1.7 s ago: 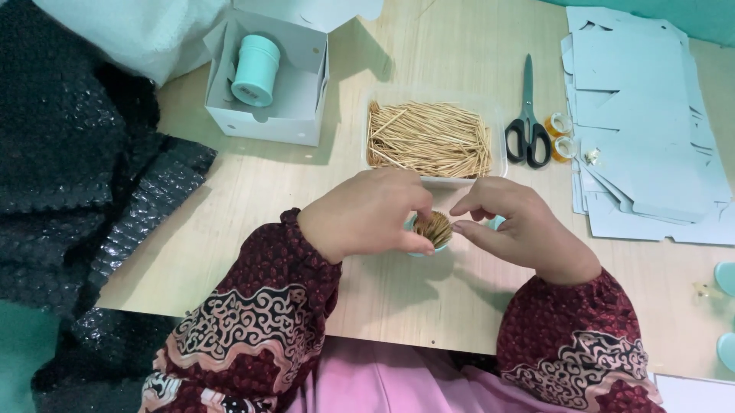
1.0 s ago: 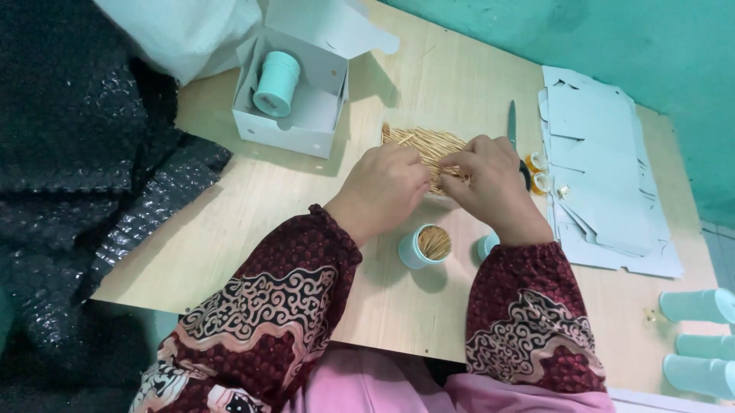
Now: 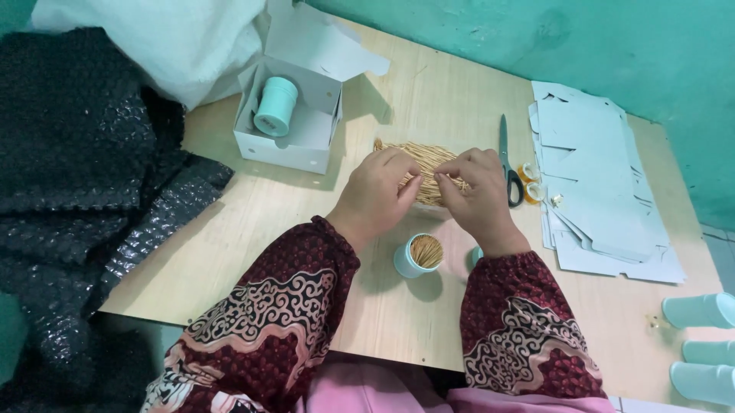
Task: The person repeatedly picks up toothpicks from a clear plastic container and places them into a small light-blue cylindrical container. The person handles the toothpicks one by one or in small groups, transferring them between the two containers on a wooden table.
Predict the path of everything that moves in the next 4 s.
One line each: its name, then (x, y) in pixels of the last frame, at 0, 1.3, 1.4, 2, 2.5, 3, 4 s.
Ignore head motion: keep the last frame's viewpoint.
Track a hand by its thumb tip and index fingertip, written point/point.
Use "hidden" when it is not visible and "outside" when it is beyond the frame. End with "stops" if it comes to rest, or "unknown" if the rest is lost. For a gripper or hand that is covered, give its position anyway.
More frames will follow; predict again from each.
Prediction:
small bunch of wooden toothpicks: hidden (423, 167) (424, 166) (432, 198) (435, 193) (442, 212) (440, 246)
left hand: (419, 177)/(417, 172) (426, 179)/(426, 184) (426, 179)/(425, 184) (432, 203)/(434, 205) (430, 204)/(435, 205) (438, 219)/(444, 218) (421, 241)/(438, 242)
right hand: (436, 175)/(434, 171) (440, 178)/(455, 145) (421, 204)/(454, 142) (409, 237)/(438, 153) (413, 243)/(437, 151) (444, 212)/(441, 199) (450, 239)/(450, 237)

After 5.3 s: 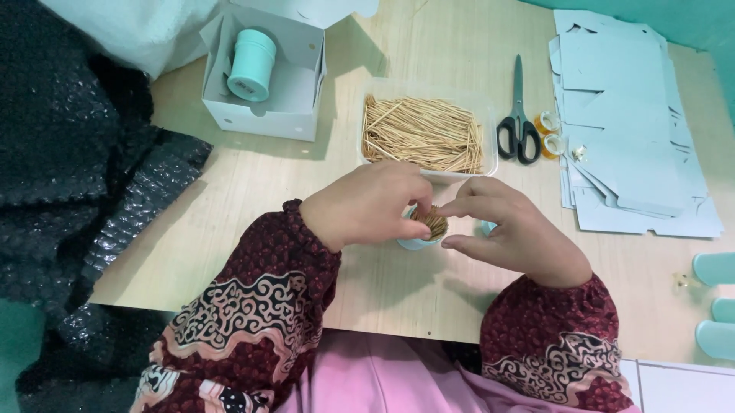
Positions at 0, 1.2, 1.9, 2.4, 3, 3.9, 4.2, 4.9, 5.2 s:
small bunch of wooden toothpicks: hidden hidden hidden hidden hidden (430, 122) (430, 117) (426, 109) (416, 103)
left hand: (428, 228)/(420, 221) (421, 210)/(416, 211) (424, 202)/(418, 203) (415, 143)/(411, 145) (410, 138)/(405, 146) (431, 124)/(435, 119) (423, 111)/(430, 105) (433, 111)/(438, 103) (417, 97)/(422, 100)
right hand: (444, 239)/(435, 216) (448, 216)/(437, 211) (452, 214)/(436, 214) (449, 141)/(441, 137) (428, 153)/(426, 147) (432, 127)/(430, 123) (433, 126)/(431, 122) (428, 132)/(432, 134) (423, 135)/(427, 142)

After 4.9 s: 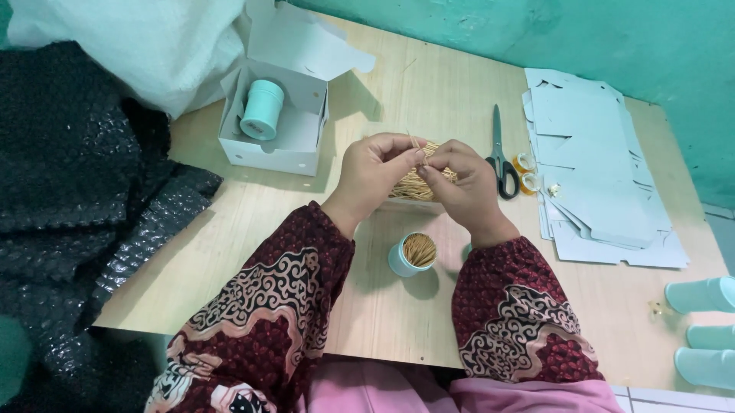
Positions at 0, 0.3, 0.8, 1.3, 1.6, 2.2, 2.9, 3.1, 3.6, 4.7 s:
small bunch of wooden toothpicks: (416, 149) (407, 144) (398, 137) (379, 122) (394, 132) (427, 171) (434, 225) (433, 231) (438, 235) (428, 249)
left hand: (422, 150)/(426, 144) (408, 139)/(412, 141) (401, 133)/(404, 137) (382, 119)/(386, 126) (399, 127)/(398, 135) (430, 175)/(432, 173) (440, 229)/(443, 229) (437, 232)/(440, 232) (440, 237)/(441, 237) (407, 237)/(427, 247)
right hand: (418, 168)/(421, 170) (413, 171)/(416, 177) (413, 175)/(416, 165) (430, 172)/(426, 176) (427, 174)/(437, 147) (413, 209)/(429, 132) (417, 254)/(435, 196) (431, 262)/(450, 187) (441, 233)/(444, 224) (435, 238)/(438, 236)

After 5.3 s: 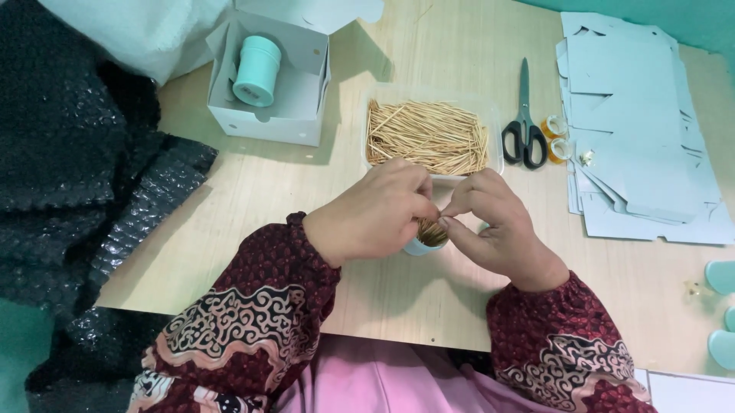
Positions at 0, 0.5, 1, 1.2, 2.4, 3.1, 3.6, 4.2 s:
left hand: (413, 219)/(422, 224) (416, 227)/(417, 219) (422, 238)/(413, 221) (424, 234)/(420, 222) (424, 225)/(421, 222) (422, 221)/(419, 219) (420, 220)/(413, 218) (414, 167)/(404, 169)
right hand: (442, 216)/(446, 214) (433, 219)/(441, 224) (453, 216)/(445, 215) (457, 217)/(444, 225) (470, 210)/(439, 222) (471, 211)/(439, 222) (480, 212)/(448, 230) (441, 145)/(439, 143)

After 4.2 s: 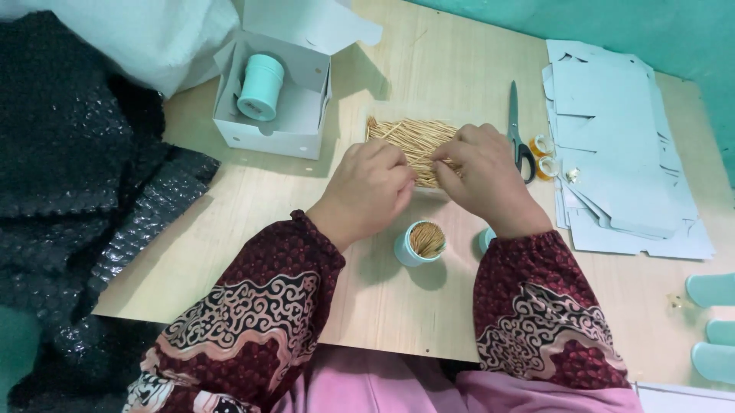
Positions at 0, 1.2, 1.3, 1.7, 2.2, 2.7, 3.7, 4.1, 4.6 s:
small bunch of wooden toothpicks: hidden hidden hidden (438, 139) (438, 149) (445, 145) (433, 155) (435, 155) (441, 161)
left hand: (412, 181)/(402, 183) (404, 144)/(412, 135) (405, 142)/(422, 121) (418, 144)/(412, 106) (441, 152)/(441, 139) (434, 154)/(438, 142) (433, 157)/(439, 152) (431, 163)/(437, 156) (446, 172)/(447, 164)
right hand: (437, 161)/(435, 159) (437, 151)/(436, 150) (440, 148)/(440, 145) (452, 142)/(451, 141) (436, 154)/(438, 158) (455, 146)/(453, 134) (413, 187)/(453, 115) (411, 188)/(444, 125) (412, 191)/(452, 133)

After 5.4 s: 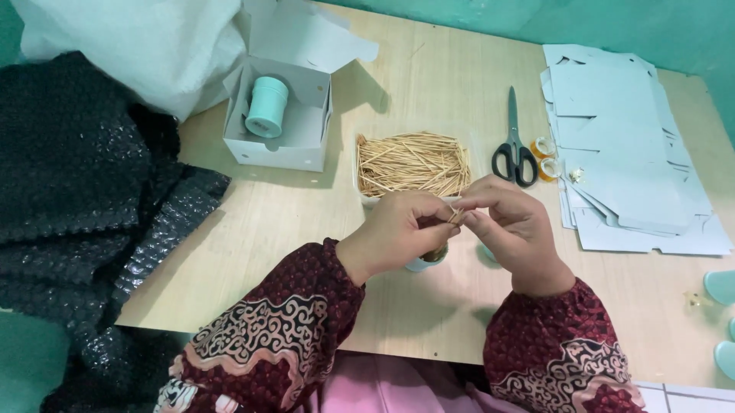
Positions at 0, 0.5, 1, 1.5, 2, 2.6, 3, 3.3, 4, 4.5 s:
small bunch of wooden toothpicks: (455, 217) (450, 222) (443, 241) (437, 241) hidden hidden hidden hidden hidden hidden
left hand: (457, 230)/(458, 225) (454, 227)/(458, 223) (420, 235)/(446, 237) (410, 236)/(436, 236) (401, 234)/(427, 236) (412, 235)/(429, 224) (428, 264)/(439, 222) (436, 266)/(439, 225) (427, 245)/(437, 230) (412, 220)/(411, 226)
right hand: (462, 214)/(455, 203) (452, 216)/(449, 209) (455, 228)/(456, 224) (443, 233)/(446, 225) (432, 230)/(436, 225) (432, 238)/(432, 239) (460, 230)/(444, 236) (455, 236)/(434, 242) (471, 229)/(443, 243) (471, 223)/(444, 231)

